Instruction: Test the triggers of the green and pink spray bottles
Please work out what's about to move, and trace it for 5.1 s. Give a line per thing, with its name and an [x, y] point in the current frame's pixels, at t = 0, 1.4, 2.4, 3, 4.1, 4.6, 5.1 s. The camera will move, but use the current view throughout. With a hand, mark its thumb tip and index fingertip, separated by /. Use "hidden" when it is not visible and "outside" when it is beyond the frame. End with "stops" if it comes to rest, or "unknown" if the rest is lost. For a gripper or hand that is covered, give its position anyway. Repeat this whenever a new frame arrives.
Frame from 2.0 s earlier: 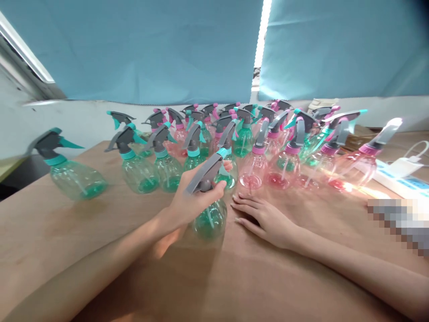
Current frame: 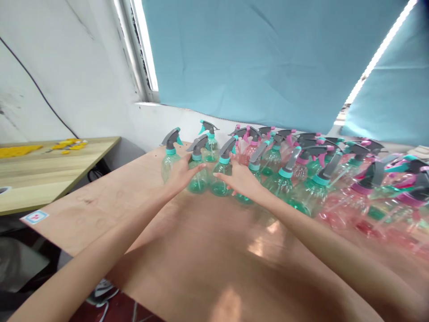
green spray bottle: [197, 170] [198, 160] stops
green spray bottle: [222, 171] [278, 240] [332, 233] [332, 234] hidden [338, 230] [340, 230]
left hand: [206, 163]/[200, 157] [311, 221]/[303, 195] [353, 217]/[355, 195] [351, 222]/[354, 192] unknown
right hand: [215, 173]/[227, 156] [265, 275]/[270, 233] [330, 261]/[311, 231] stops

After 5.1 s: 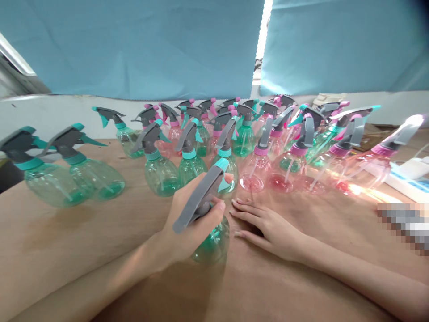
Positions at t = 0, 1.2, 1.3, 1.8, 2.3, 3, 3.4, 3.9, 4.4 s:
left hand: [224, 203]/[238, 162] [219, 211]/[228, 199] [219, 213]/[232, 189] [225, 208]/[237, 165] [224, 205]/[237, 167] [224, 205]/[238, 171] [220, 208]/[231, 193] [222, 203]/[231, 180] [224, 201]/[233, 167]

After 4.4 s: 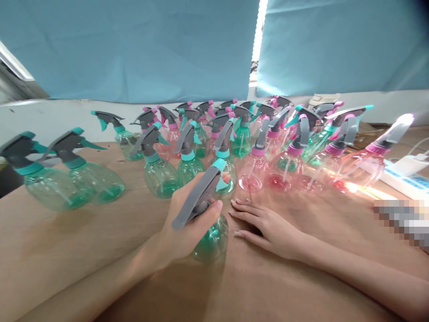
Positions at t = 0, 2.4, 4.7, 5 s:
left hand: [222, 201]/[230, 168] [223, 211]/[232, 167] [228, 212]/[233, 172] [230, 217]/[230, 178]

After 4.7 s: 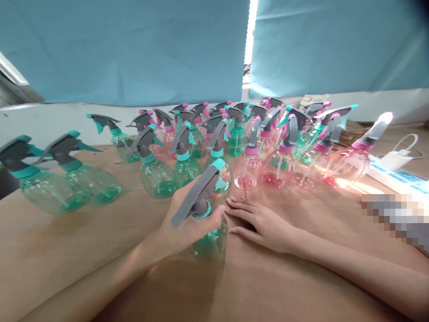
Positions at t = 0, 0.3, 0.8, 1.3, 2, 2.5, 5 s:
green spray bottle: [206, 223] [206, 229] [181, 244] [141, 212] [110, 187] [107, 185] [122, 172]
green spray bottle: [156, 170] [156, 170] [156, 170] [156, 170] [156, 177] [156, 179] [200, 214]
left hand: [221, 208]/[226, 170] [224, 214]/[223, 176] [201, 240]/[196, 209] unknown
right hand: [233, 232]/[224, 210] [233, 232]/[224, 212] [225, 223]/[223, 227] [158, 197]/[164, 190] [147, 183]/[160, 157] [146, 190]/[158, 164] [233, 223]/[222, 209]

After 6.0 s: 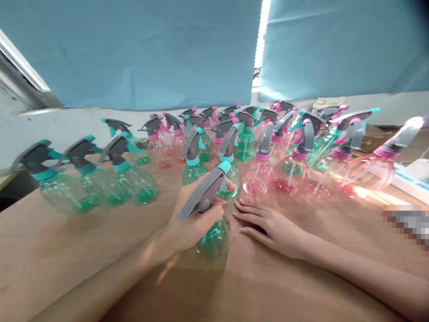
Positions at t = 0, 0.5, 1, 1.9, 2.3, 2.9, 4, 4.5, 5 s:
left hand: [222, 204]/[231, 190] [217, 208]/[222, 202] [223, 209]/[234, 177] [226, 202]/[233, 172] [226, 202]/[233, 173] [224, 209]/[237, 184] [224, 206]/[235, 177] [225, 207]/[233, 189] [223, 204]/[233, 191]

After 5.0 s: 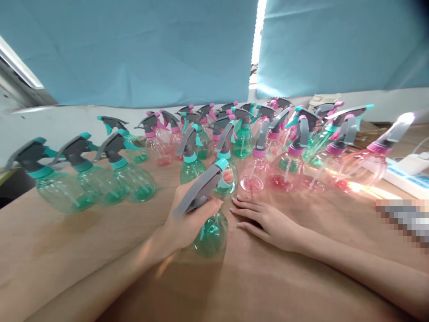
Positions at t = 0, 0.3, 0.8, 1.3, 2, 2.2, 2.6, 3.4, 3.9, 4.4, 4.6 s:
left hand: [219, 199]/[229, 187] [219, 200]/[230, 176] [222, 204]/[235, 170] [223, 211]/[231, 192] [225, 203]/[235, 181] [222, 200]/[231, 173] [223, 199]/[231, 171] [223, 198]/[228, 171] [222, 201]/[232, 172] [222, 202]/[232, 176] [221, 204]/[229, 190]

